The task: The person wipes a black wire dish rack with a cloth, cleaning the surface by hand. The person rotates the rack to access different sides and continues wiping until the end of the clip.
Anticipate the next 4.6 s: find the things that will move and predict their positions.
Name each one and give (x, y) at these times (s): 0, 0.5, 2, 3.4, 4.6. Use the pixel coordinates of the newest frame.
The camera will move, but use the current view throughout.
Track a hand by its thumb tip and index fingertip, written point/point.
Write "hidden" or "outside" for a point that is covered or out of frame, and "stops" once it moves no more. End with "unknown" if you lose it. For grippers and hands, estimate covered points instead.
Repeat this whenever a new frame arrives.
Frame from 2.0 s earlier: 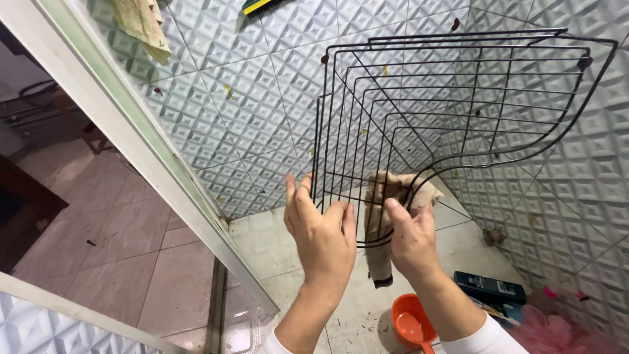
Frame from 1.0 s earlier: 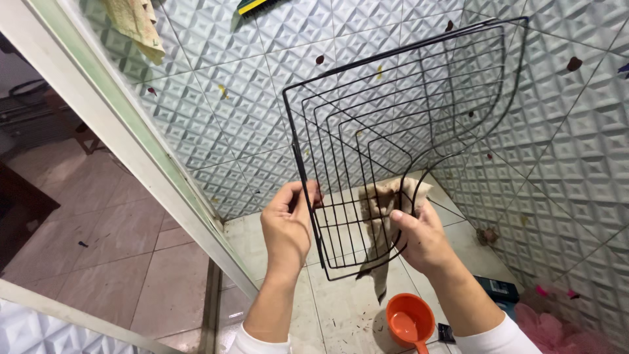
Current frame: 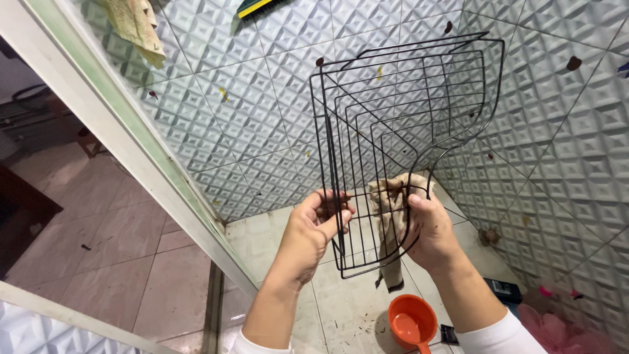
black wire corner rack: (383, 136) (384, 136) (358, 122) (376, 138) (373, 133)
stained beige wiping cloth: (393, 211) (391, 212) (384, 206) (372, 208) (365, 216)
left hand: (349, 214)/(348, 199) (327, 197)/(328, 188) (315, 201)/(309, 174) (322, 202)/(327, 191) (305, 196)/(328, 189)
right hand: (412, 195)/(395, 183) (409, 203)/(396, 185) (448, 174)/(393, 169) (361, 169)/(363, 187) (375, 187)/(360, 199)

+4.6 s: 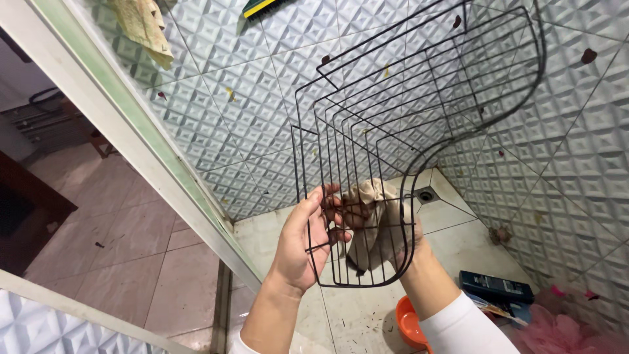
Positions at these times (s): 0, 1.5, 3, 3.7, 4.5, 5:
black wire corner rack: (381, 133) (354, 133) (376, 123) (363, 118) (373, 122) (377, 122)
stained beige wiping cloth: (374, 216) (368, 222) (380, 217) (385, 214) (380, 219) (385, 225)
left hand: (313, 196)/(336, 190) (301, 188)/(314, 182) (313, 195)/(330, 183) (307, 194)/(321, 183) (307, 190)/(324, 182) (307, 191)/(324, 179)
right hand: (384, 187)/(368, 199) (370, 190)/(358, 200) (387, 193)/(377, 192) (381, 180)/(377, 188) (382, 189)/(377, 195) (381, 189)/(369, 198)

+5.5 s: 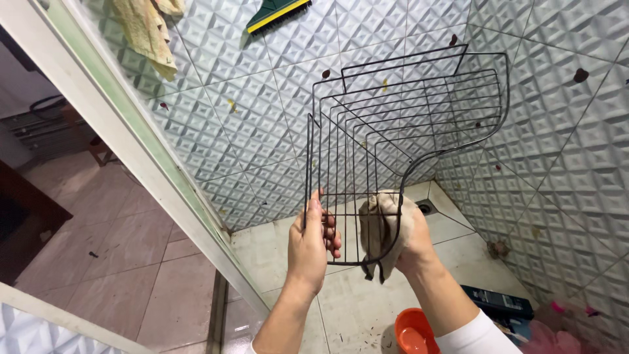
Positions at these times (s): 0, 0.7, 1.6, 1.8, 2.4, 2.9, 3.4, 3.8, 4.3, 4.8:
black wire corner rack: (378, 136) (401, 139) (375, 125) (361, 123) (371, 126) (375, 123) (359, 114) (357, 113) (361, 117) (379, 129)
stained beige wiping cloth: (381, 228) (376, 235) (374, 234) (367, 237) (381, 220) (368, 237) (379, 233) (370, 230) (389, 217) (401, 219)
left hand: (312, 203)/(331, 201) (320, 202)/(341, 198) (308, 202)/(323, 188) (302, 199)/(322, 190) (309, 205)/(328, 194) (307, 202)/(327, 186) (296, 202)/(312, 184) (296, 202)/(315, 186) (300, 203)/(317, 189) (326, 211)/(358, 219)
right hand: (386, 200)/(375, 213) (371, 206)/(339, 216) (376, 215)/(364, 208) (366, 226)/(357, 210) (365, 218)/(366, 196) (375, 229)/(350, 219) (382, 210)/(370, 210) (382, 219)/(363, 202) (375, 216)/(374, 199) (378, 212)/(372, 203)

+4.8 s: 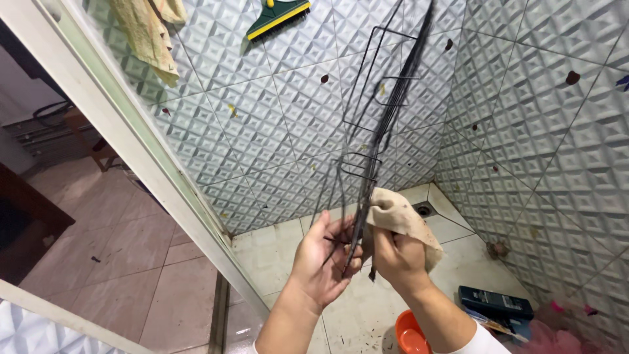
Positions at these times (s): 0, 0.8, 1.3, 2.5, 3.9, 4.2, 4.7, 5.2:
black wire corner rack: (376, 133) (355, 142) (364, 146) (373, 157) (358, 177) (363, 175) (361, 175) (353, 174)
stained beige wiping cloth: (398, 221) (395, 228) (391, 229) (378, 247) (372, 253) (376, 251) (376, 252) (369, 236)
left hand: (325, 214)/(357, 222) (339, 213)/(352, 226) (331, 216)/(354, 222) (309, 246)/(311, 224) (302, 250)/(302, 229) (301, 252)/(303, 232) (305, 251)/(305, 232) (321, 256)/(309, 236)
right hand: (376, 214)/(370, 206) (360, 238)/(357, 229) (358, 231)/(354, 227) (346, 244)/(343, 238) (340, 253)/(333, 229) (357, 248)/(337, 220) (353, 245)/(337, 228) (339, 240)/(338, 236)

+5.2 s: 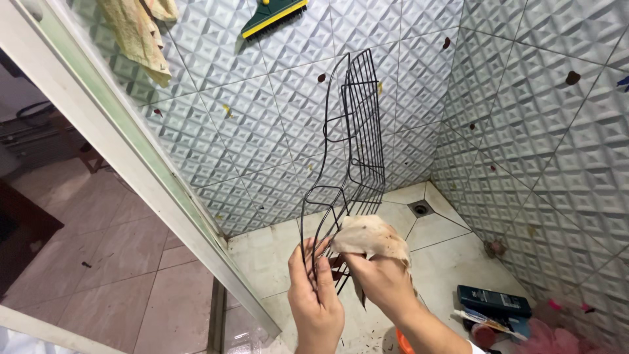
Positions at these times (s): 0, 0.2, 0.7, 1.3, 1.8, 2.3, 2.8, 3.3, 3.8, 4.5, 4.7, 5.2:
black wire corner rack: (354, 175) (354, 173) (362, 175) (362, 175) (376, 175) (379, 175) (377, 172) (374, 173) (341, 166) (343, 165) (347, 167) (356, 167)
stained beige wiping cloth: (371, 240) (373, 237) (374, 239) (388, 239) (394, 231) (389, 229) (421, 220) (397, 243) (395, 254) (370, 271) (377, 265) (409, 226)
left hand: (322, 261)/(309, 239) (325, 261)/(312, 238) (323, 261)/(313, 239) (320, 262)/(313, 241) (333, 268)/(324, 245) (330, 267)/(325, 247) (321, 269)/(318, 248) (321, 270)/(316, 249) (288, 264)/(287, 245) (291, 265)/(290, 246) (295, 264)/(293, 244) (298, 268)/(297, 247)
right hand: (341, 244)/(340, 240) (342, 251)/(338, 239) (353, 238)/(349, 234) (359, 241)/(359, 224) (371, 234)/(369, 225) (376, 233)/(374, 221) (406, 218)/(404, 201) (366, 239)/(366, 225) (352, 253)/(358, 253) (338, 273)/(330, 245) (345, 262)/(333, 231) (382, 221)/(379, 203)

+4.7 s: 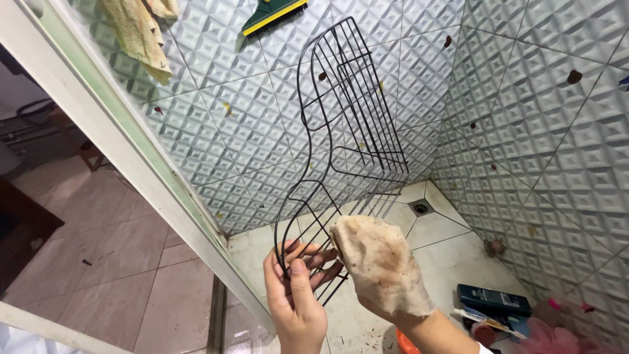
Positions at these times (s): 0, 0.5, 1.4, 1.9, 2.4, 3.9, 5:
black wire corner rack: (349, 165) (358, 165) (340, 162) (331, 160) (325, 160) (334, 155) (331, 155)
stained beige wiping cloth: (379, 264) (411, 225) (393, 232) (395, 218) (440, 225) (379, 247) (392, 241)
left hand: (296, 262)/(294, 243) (300, 267)/(298, 246) (287, 262)/(284, 243) (276, 261)/(274, 243) (268, 262)/(268, 243) (271, 272)/(265, 251) (270, 271)/(266, 250)
right hand: (347, 260)/(335, 230) (384, 220)/(381, 202) (410, 241)/(393, 214) (432, 234)/(393, 201) (430, 227)/(426, 209) (358, 259)/(347, 237) (368, 246)/(358, 225)

